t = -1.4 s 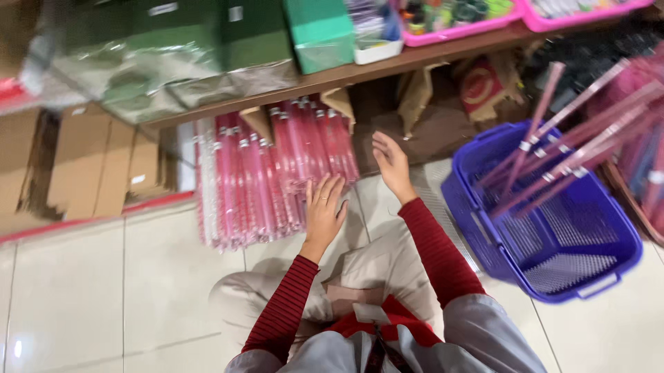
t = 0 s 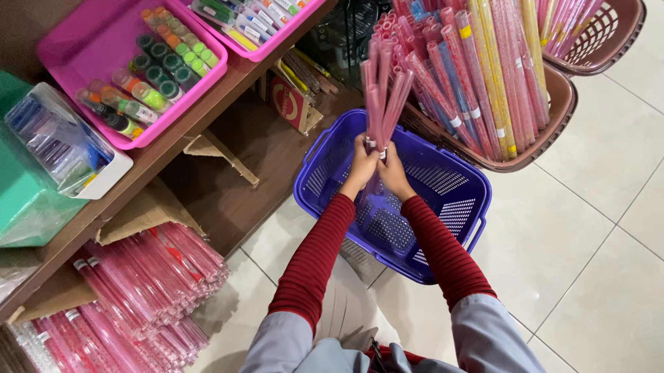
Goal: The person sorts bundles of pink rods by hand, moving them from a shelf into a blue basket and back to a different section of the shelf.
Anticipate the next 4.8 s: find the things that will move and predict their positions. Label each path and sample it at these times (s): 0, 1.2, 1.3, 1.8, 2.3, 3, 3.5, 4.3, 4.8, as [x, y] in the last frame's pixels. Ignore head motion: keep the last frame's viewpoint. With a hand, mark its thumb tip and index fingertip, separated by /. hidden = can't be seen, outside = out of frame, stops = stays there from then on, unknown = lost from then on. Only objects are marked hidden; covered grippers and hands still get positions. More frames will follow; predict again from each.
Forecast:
bundle of pink rods: [380, 124] [369, 204] [368, 206] [368, 199] [343, 153] [72, 335] outside outside outside
pink wrapped rod: hidden hidden hidden hidden hidden hidden hidden [86, 369] [186, 274]
left hand: [378, 152]/[370, 133] [389, 213]/[354, 177] [389, 213]/[353, 179] [383, 203]/[358, 187] [336, 244]/[303, 180] [212, 357]/[199, 339] outside outside outside
right hand: [373, 156]/[378, 143] [354, 215]/[351, 197] [355, 218]/[350, 198] [354, 212]/[363, 181] [318, 208]/[323, 195] outside/[97, 367] outside [210, 367]/[206, 364] [275, 300]/[272, 290]

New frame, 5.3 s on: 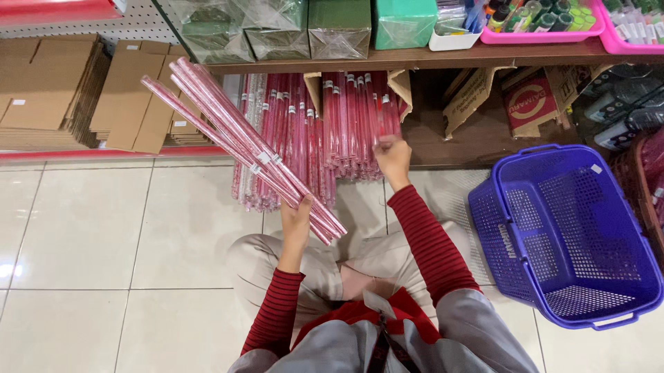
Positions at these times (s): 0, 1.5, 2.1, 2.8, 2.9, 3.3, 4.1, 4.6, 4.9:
bundle of pink rods: [244, 148] [257, 140] [250, 147] [250, 146] [249, 144] [253, 142] [249, 143] [256, 140] [259, 144]
pink wrapped rod: hidden [364, 139] [392, 139] [376, 120] hidden hidden hidden hidden hidden
pink wrapped rod: hidden hidden hidden hidden hidden hidden [350, 136] [394, 138] [373, 124]
left hand: [309, 197]/[288, 178] [327, 194]/[297, 176] [312, 190]/[289, 173] [319, 193]/[298, 178] [320, 192]/[297, 176] [328, 192]/[312, 181] [316, 191]/[296, 178] [320, 192]/[296, 174] [319, 195]/[291, 178]
right hand: [374, 147]/[377, 142] [422, 206]/[417, 195] [418, 196]/[420, 188] [371, 145]/[373, 137] [370, 150]/[368, 145] [343, 216]/[341, 199] [403, 200]/[398, 190] [430, 195]/[428, 187] [375, 159]/[378, 155]

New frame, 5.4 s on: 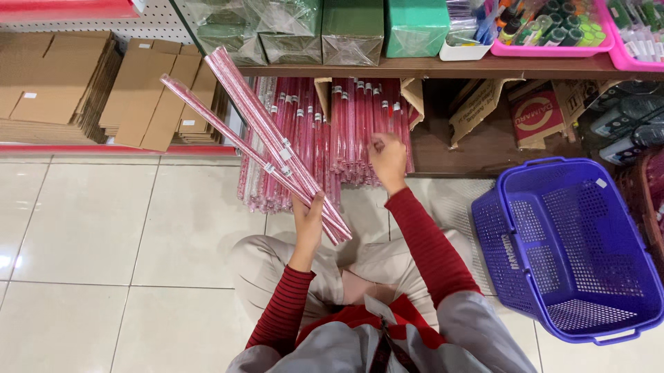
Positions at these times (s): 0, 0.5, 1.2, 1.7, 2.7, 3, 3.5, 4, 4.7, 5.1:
pink wrapped rod: hidden hidden [290, 137] [397, 144] [357, 123] hidden hidden hidden hidden hidden
pink wrapped rod: hidden hidden hidden hidden hidden [274, 141] [267, 136] [344, 149] [391, 133] [369, 123]
left hand: [323, 195]/[300, 176] [333, 190]/[312, 172] [325, 188]/[317, 175] [316, 189]/[315, 180] [313, 187]/[309, 180] [312, 184]/[308, 177] [318, 181]/[315, 176] [311, 182]/[313, 169] [321, 188]/[319, 175] [318, 186]/[318, 179]
right hand: [370, 147]/[370, 138] [347, 207]/[343, 197] [360, 208]/[356, 197] [455, 200]/[453, 193] [352, 143]/[351, 136] [349, 203]/[346, 193] [350, 203]/[341, 190] [413, 193]/[407, 185] [412, 176]/[410, 160] [361, 146]/[365, 137]

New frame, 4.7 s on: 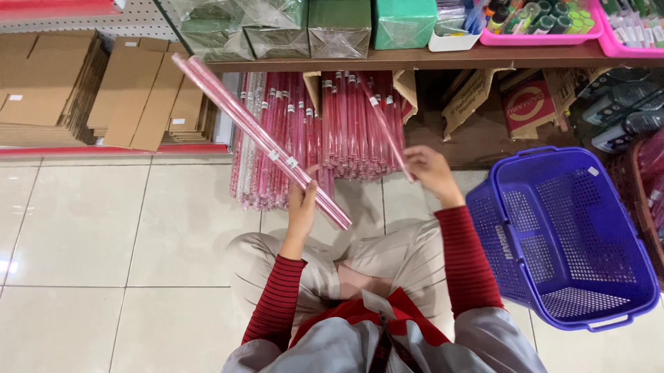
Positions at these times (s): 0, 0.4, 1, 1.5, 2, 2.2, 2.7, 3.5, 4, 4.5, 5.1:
pink wrapped rod: [384, 124] [362, 115] hidden hidden hidden hidden hidden hidden hidden hidden hidden
pink wrapped rod: hidden [265, 146] [256, 142] [272, 149] [388, 140] [391, 131] [350, 117] hidden hidden hidden hidden
pink wrapped rod: hidden [271, 121] [259, 116] [260, 122] [253, 132] [259, 133] [261, 139] [262, 134] [247, 132] [380, 135] [378, 126]
left hand: [315, 182]/[313, 169] [311, 179]/[312, 173] [310, 172]/[312, 173] [316, 175]/[318, 168] [293, 174]/[301, 178] [293, 179]/[296, 184] [290, 186]/[292, 189] [303, 181]/[298, 176] [319, 177]/[310, 172] [320, 179]/[312, 170] [316, 189]/[313, 197]
right hand: [406, 167]/[404, 151] [354, 139]/[358, 129] [340, 202]/[336, 189] [361, 194]/[356, 187] [451, 195]/[449, 187] [429, 187]/[428, 178] [344, 137]/[352, 130] [338, 195]/[333, 190] [347, 202]/[341, 186] [450, 197]/[446, 184] [388, 163]/[390, 155]

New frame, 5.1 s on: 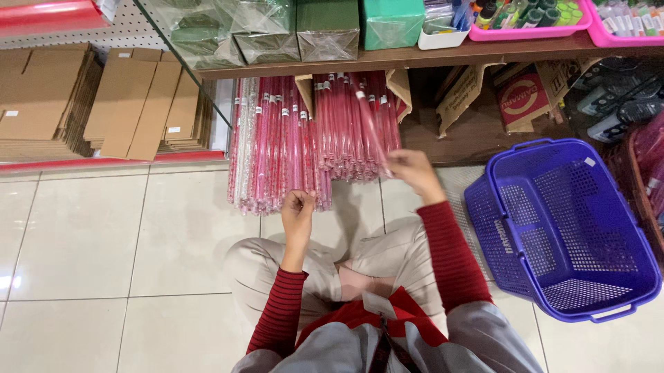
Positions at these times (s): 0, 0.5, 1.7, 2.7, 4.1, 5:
blue plastic basket: [560, 229] [560, 229] [588, 224] [612, 319] outside outside
brown basket of wrapping rolls: [641, 189] [641, 189] [641, 189] [641, 189] outside [598, 220]
pink wrapped rod: [371, 126] [348, 118] hidden hidden hidden hidden
left hand: [312, 192]/[310, 200] [304, 191]/[300, 192] [503, 225]/[512, 224] [528, 314]/[539, 316] [596, 199]/[616, 196] [520, 210]/[527, 209]
right hand: [383, 163]/[385, 155] [339, 141]/[345, 134] [516, 245]/[528, 232] [636, 226]/[636, 216] [613, 206]/[613, 197] [525, 223]/[524, 209]

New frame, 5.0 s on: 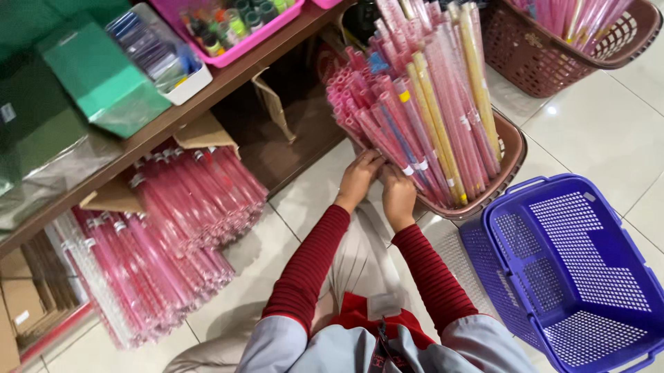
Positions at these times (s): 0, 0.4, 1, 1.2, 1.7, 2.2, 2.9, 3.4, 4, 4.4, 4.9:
bundle of pink and yellow rods: hidden hidden hidden hidden [417, 119] [414, 123] [437, 114] [502, 91] [413, 88] [363, 99] [211, 162]
left hand: [381, 166]/[385, 160] [386, 175]/[385, 160] [396, 163]/[385, 154] [397, 158]/[387, 150] [406, 144]/[383, 133] [408, 145]/[391, 126] [415, 149]/[419, 127] [438, 168]/[438, 102] [434, 162]/[423, 132] [411, 164]/[390, 167] [293, 195]/[277, 182]
right hand: [389, 175]/[381, 164] [389, 190]/[385, 179] [402, 174]/[405, 167] [402, 170]/[409, 160] [412, 161]/[443, 123] [408, 152]/[433, 123] [418, 142]/[438, 127] [429, 128]/[467, 102] [443, 151]/[429, 103] [405, 155]/[387, 148] [313, 218]/[307, 209]

